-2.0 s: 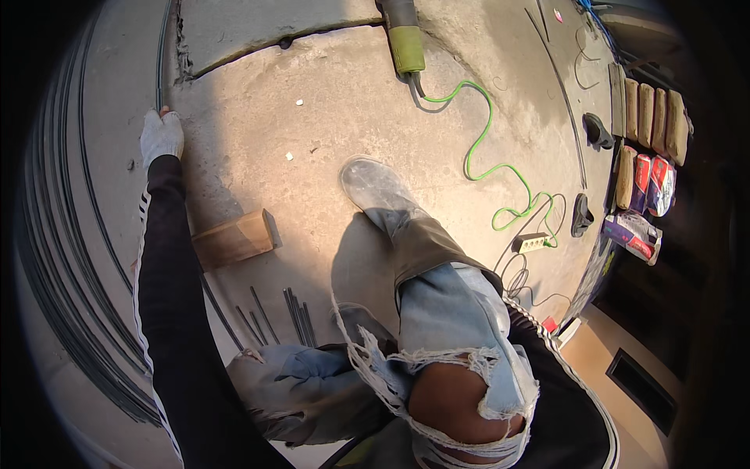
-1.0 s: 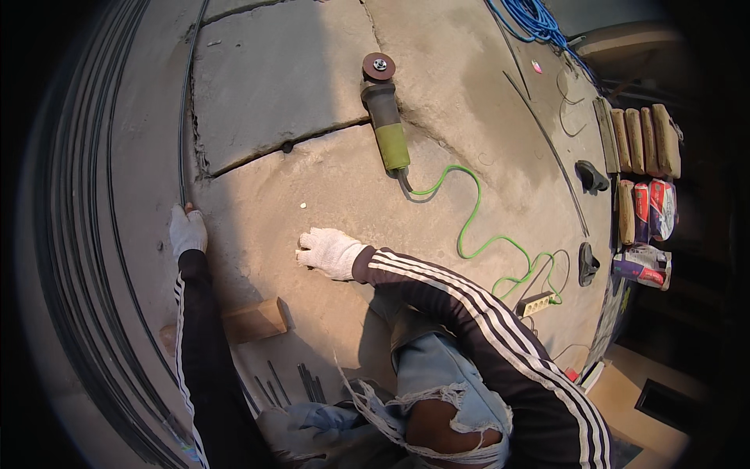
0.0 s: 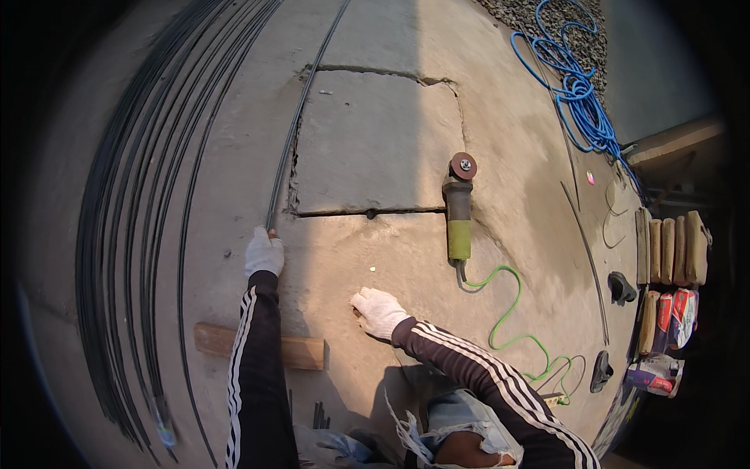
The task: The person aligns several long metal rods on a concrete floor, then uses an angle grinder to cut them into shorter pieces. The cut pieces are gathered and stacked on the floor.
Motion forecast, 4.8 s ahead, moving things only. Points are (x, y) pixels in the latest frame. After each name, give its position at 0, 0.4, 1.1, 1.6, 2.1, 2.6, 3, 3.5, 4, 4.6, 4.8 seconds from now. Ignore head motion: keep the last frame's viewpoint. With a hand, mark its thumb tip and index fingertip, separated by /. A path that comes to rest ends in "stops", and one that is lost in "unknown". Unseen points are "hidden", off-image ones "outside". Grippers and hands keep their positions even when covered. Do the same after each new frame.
bunch of long steel rods: (279, 182) (280, 185) (287, 174) (286, 182) (285, 186) (286, 189) (287, 183) (298, 179) (300, 179) (293, 201) (291, 209)
small white chalk piece: (355, 310) hidden hidden (340, 226) (320, 197) (348, 229) (365, 151) hidden hidden hidden hidden
left hand: (273, 233)/(265, 234) (276, 232)/(269, 236) (282, 235)/(274, 237) (283, 238)/(275, 240) (282, 240)/(274, 245) (287, 236)/(281, 237) (285, 238)/(278, 239) (284, 257)/(277, 264) (289, 254)/(282, 261) (294, 247)/(286, 253) (293, 247)/(285, 250)
right hand: (361, 316)/(355, 306) (363, 317)/(356, 307) (360, 303)/(359, 298) (339, 230)/(340, 224) (318, 194)/(321, 192) (349, 232)/(349, 229) (365, 152)/(364, 147) (313, 63)/(313, 54) (314, 57)/(313, 53) (317, 54)/(317, 49) (285, 71)/(285, 69)

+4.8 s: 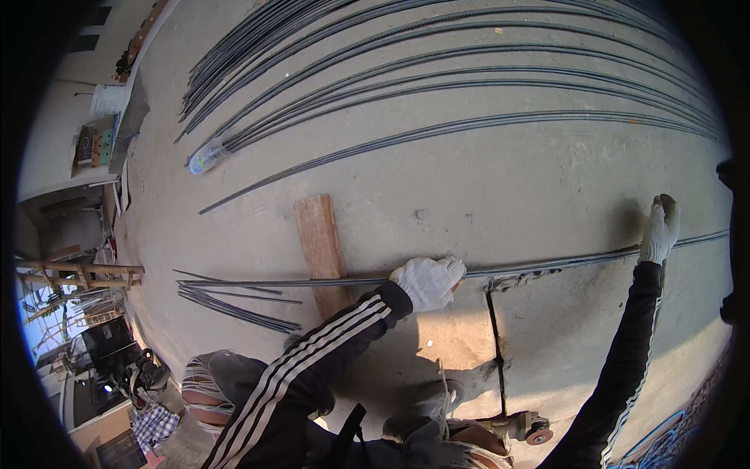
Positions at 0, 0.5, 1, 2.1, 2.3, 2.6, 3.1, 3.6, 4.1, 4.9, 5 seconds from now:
bunch of long steel rods: (498, 271) (514, 268) (516, 269) (508, 268) (505, 268) (499, 269) (479, 270) stops
left hand: (455, 284)/(450, 274) (459, 272)/(452, 265) stops
right hand: (658, 200)/(660, 196) (496, 284)/(500, 278) (487, 273)/(491, 271) (487, 273)/(492, 272) (486, 272)/(491, 271) (493, 275)/(497, 272) (501, 267)/(500, 253) (499, 266)/(498, 251) (500, 258)/(499, 244) stops

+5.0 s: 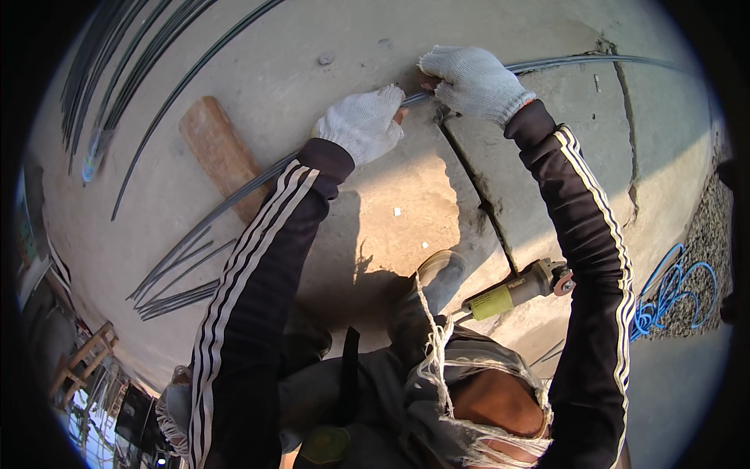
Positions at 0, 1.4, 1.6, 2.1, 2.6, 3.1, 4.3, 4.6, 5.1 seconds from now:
bunch of long steel rods: (415, 98) (463, 136) (463, 136) (463, 136) (463, 136) (463, 136) (421, 86) (421, 86) (432, 83)
shorter straight steel rod: hidden (336, 163) (268, 203) (576, 108) (586, 109) (560, 67) stops
left hand: (399, 113)/(389, 106) (494, 21)/(485, 9) (647, 94)/(630, 66) (350, 191)/(347, 154) (511, 154)/(511, 133) (512, 83)/(511, 63) (508, 92)/(505, 69) stops
right hand: (437, 78)/(428, 68) (295, 215)/(295, 181) (292, 185)/(287, 167) (648, 96)/(630, 82) (602, 92)/(600, 86) (588, 61)/(591, 62) (581, 55)/(587, 60) stops

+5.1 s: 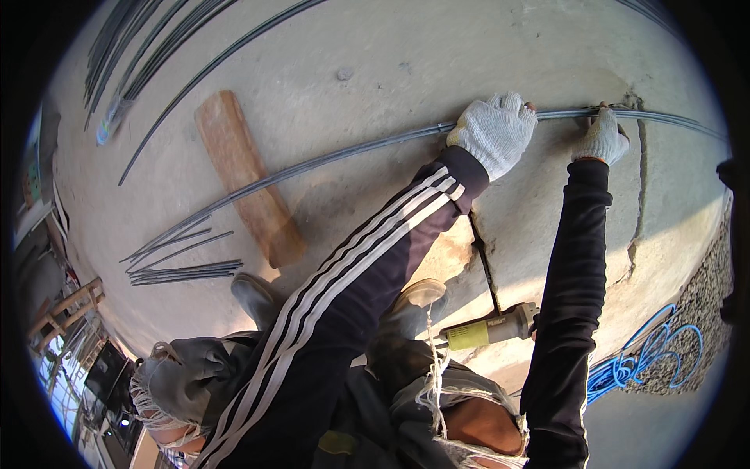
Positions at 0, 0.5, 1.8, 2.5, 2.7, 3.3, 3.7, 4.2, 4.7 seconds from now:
bunch of long steel rods: (422, 132) (460, 126) (598, 134) (329, 179) (372, 202) (240, 207) (298, 163) (237, 213) (288, 191)
shorter straight steel rod: (578, 113) (582, 113) (616, 113) (559, 115) hidden hidden hidden hidden hidden
left hand: (518, 128)/(523, 108) (511, 129)/(518, 105) (494, 136)/(497, 117) (482, 134)/(485, 117) (387, 167)/(389, 140) (208, 232)/(200, 209) (173, 240)/(169, 228) (184, 246)/(180, 233) (187, 240)/(183, 227)
right hand: (606, 103)/(610, 113) (608, 105)/(595, 100) (609, 110)/(593, 103) (610, 100)/(595, 104) (571, 104)/(536, 97) (299, 152)/(279, 158) (201, 203)/(205, 209) (315, 197)/(306, 169) (363, 177)/(355, 161)

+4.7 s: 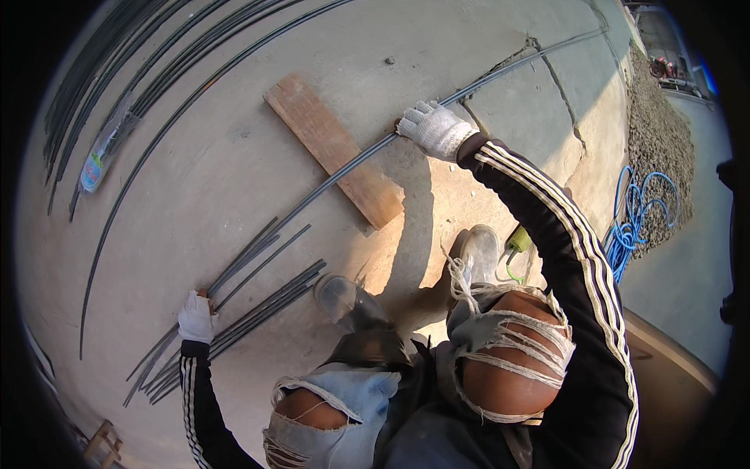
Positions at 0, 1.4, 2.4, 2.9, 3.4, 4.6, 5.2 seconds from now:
bunch of long steel rods: (381, 144) (426, 103) (467, 80) stops
small white chalk piece: (448, 158) (448, 158) (448, 158) (448, 158) hidden (486, 80) (485, 79)
left hand: (210, 308)/(202, 293) (386, 88)/(381, 64) (453, 97)/(459, 81) (458, 95)/(459, 83) stops
right hand: (413, 136)/(401, 128) (388, 145)/(377, 141) (385, 174)/(373, 164) (474, 161)/(470, 148) (444, 168)/(446, 159) (484, 84)/(481, 81) (485, 84)/(483, 83)

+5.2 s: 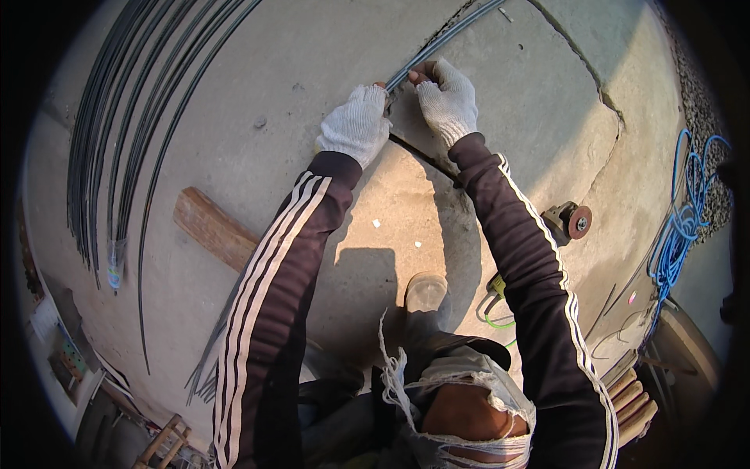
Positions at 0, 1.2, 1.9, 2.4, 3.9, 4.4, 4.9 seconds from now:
bunch of long steel rods: (396, 80) (398, 78) (400, 85) (401, 90) (405, 92) (405, 93) (408, 85)
left hand: (381, 107)/(381, 88) (381, 110)/(383, 89) (385, 126)/(382, 96) (384, 130)/(383, 98) (388, 133)/(386, 101) (389, 130)/(386, 100) (390, 117)/(386, 97)
right hand: (418, 78)/(418, 75) (428, 84)/(428, 83) (421, 59)/(411, 52) (422, 63)/(409, 50) (425, 64)/(407, 55) (422, 63)/(406, 54) (451, 116)/(453, 115)

